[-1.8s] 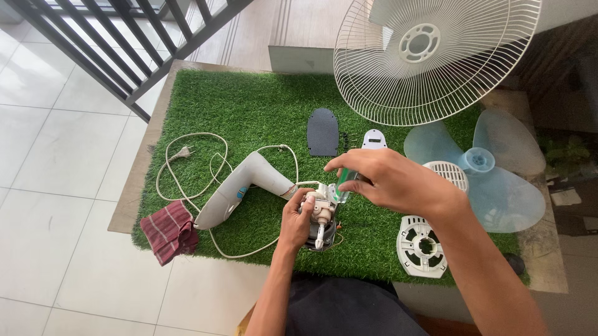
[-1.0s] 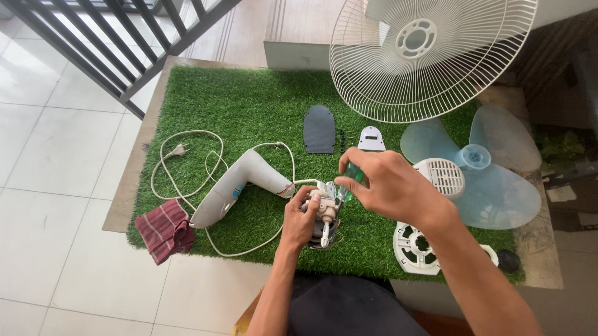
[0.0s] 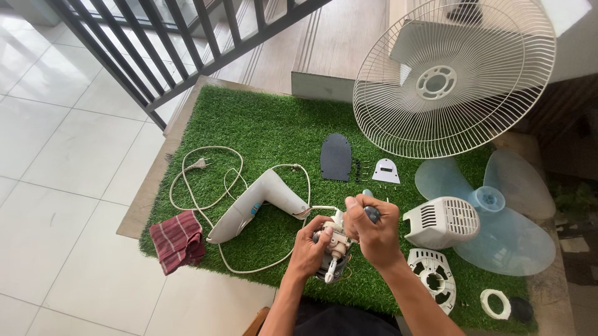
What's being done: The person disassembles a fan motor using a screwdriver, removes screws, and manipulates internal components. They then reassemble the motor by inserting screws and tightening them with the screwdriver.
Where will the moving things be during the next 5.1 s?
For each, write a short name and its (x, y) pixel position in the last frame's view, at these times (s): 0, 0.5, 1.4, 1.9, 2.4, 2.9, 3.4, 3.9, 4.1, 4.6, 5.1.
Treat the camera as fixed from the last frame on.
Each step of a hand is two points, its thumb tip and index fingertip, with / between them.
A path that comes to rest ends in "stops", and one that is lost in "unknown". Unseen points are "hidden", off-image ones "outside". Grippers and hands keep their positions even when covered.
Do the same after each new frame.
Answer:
green-handled screwdriver: (369, 215) (377, 222) (363, 277) (380, 266) (378, 271) (373, 275) (373, 277) (368, 275) (370, 278) (366, 286) (368, 280)
fan motor assembly: (335, 250) (337, 253) (325, 251) (337, 257) (336, 260) (335, 264) (332, 262) (332, 260) (332, 262) (326, 273) (329, 269)
left hand: (332, 228)/(335, 226) (333, 233)/(335, 229) (305, 225)/(320, 225) (328, 249)/(332, 234) (329, 287)/(330, 238) (322, 284)/(327, 239) (325, 288)/(325, 240) (294, 289)/(301, 290) (314, 305)/(309, 296) (330, 283)/(324, 273) (328, 287)/(320, 279)
right hand: (351, 203)/(358, 229) (358, 206)/(364, 230) (344, 269)/(345, 264) (359, 254)/(357, 247) (357, 261)/(353, 255) (351, 264)/(354, 256) (346, 270)/(351, 245) (345, 270)/(344, 253) (345, 275)/(344, 257) (341, 278)/(341, 256) (345, 276)/(344, 255)

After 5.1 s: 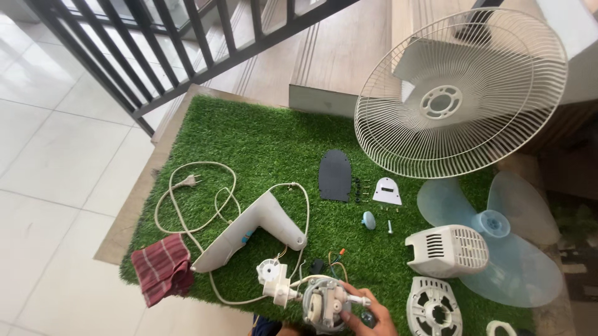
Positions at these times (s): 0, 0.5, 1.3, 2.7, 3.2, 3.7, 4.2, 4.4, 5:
white fan base with neck: (255, 218) (255, 218) (257, 217) (240, 235) (235, 235) stops
left hand: (324, 314)/(315, 304) (310, 335)/(300, 331) (271, 193)/(270, 181) (243, 196)/(238, 192) (280, 209)/(276, 203) (287, 193)/(292, 184) (293, 198)/(295, 195) stops

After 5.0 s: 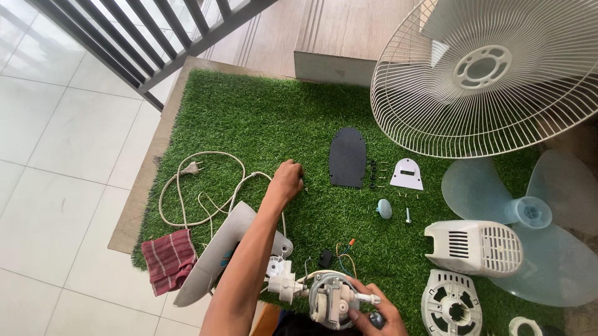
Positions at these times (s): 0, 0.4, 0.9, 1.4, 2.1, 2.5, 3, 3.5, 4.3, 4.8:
green-handled screwdriver: (376, 319) (375, 322) (374, 319) (381, 318) (380, 322) (376, 318) (374, 327) stops
small metal screw: (302, 177) (307, 191) (335, 206) (336, 208) (339, 218) (304, 301) (319, 329) stops
left hand: (299, 180)/(300, 174) (306, 193)/(307, 184) (333, 212)/(334, 202) (330, 218)/(336, 204) (338, 220)/(337, 215) (295, 308)/(296, 295) (318, 329)/(319, 319) (324, 330)/(318, 332) (324, 332)/(321, 324) (322, 329)/(317, 324)
right hand: (350, 312)/(349, 282) (349, 313)/(348, 283) (348, 313)/(345, 281) (354, 309)/(351, 279) (352, 312)/(350, 279) (349, 313)/(347, 279) (347, 320)/(346, 284) (348, 323)/(346, 289) stops

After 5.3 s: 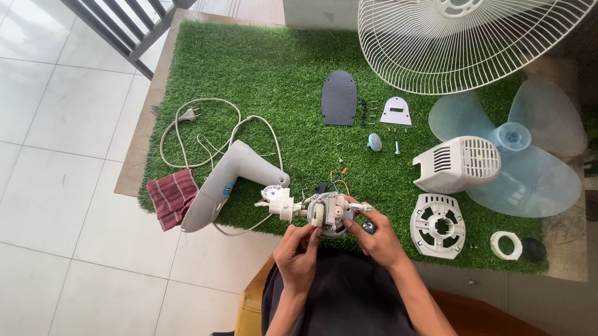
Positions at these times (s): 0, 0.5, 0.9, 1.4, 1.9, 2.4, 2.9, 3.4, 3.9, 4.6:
small metal screw: (319, 228) (319, 229) hidden hidden hidden hidden hidden hidden (310, 242) (318, 235)
left hand: (320, 231)/(315, 224) (320, 232)/(317, 227) (288, 236)/(292, 232) (321, 251)/(315, 252) (322, 254)/(323, 249) (325, 246)/(326, 239) (307, 244)/(309, 238) (306, 249)/(308, 244) (308, 243)/(307, 237) (316, 237)/(317, 231)

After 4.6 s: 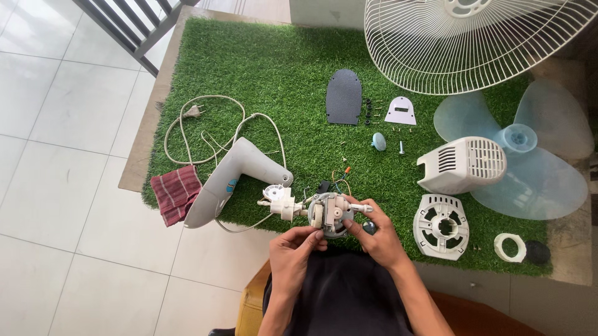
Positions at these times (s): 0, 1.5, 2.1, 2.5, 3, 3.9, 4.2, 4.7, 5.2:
green-handled screwdriver: (369, 228) (371, 229) (371, 228) (374, 228) (398, 235) (384, 220) (391, 217) (390, 211) (381, 216)
left hand: (318, 233)/(319, 227) (325, 235)/(320, 227) (326, 237)/(305, 216) (352, 236)/(329, 193) (349, 232)/(318, 189) (353, 233)/(327, 191) (355, 234)/(328, 192) (357, 234)/(328, 191) (358, 238)/(341, 191)
right hand: (344, 222)/(343, 199) (345, 223)/(344, 199) (346, 223)/(345, 199) (353, 221)/(355, 198) (479, 224)/(466, 255) (355, 196)/(363, 227) (363, 193)/(368, 225) (359, 190)/(365, 214) (357, 212)/(359, 204)

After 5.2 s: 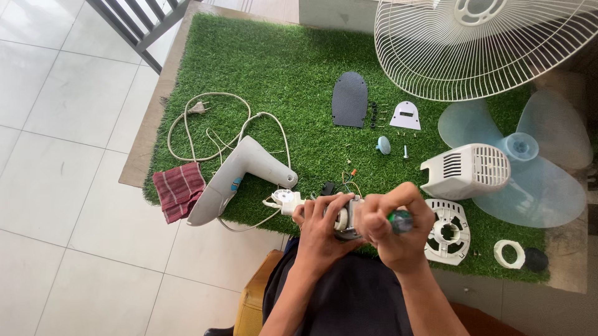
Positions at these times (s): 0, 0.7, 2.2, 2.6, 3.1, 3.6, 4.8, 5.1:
green-handled screwdriver: (398, 221) (376, 224) (361, 235) (371, 234) (384, 231) (376, 229) (369, 227) (379, 227)
right hand: (375, 216)/(375, 209) (377, 234)/(379, 209) (351, 256)/(355, 234) (363, 253)/(367, 235) (360, 244)/(370, 216) (352, 240)/(372, 209) (362, 244)/(354, 221) (360, 249)/(364, 222)

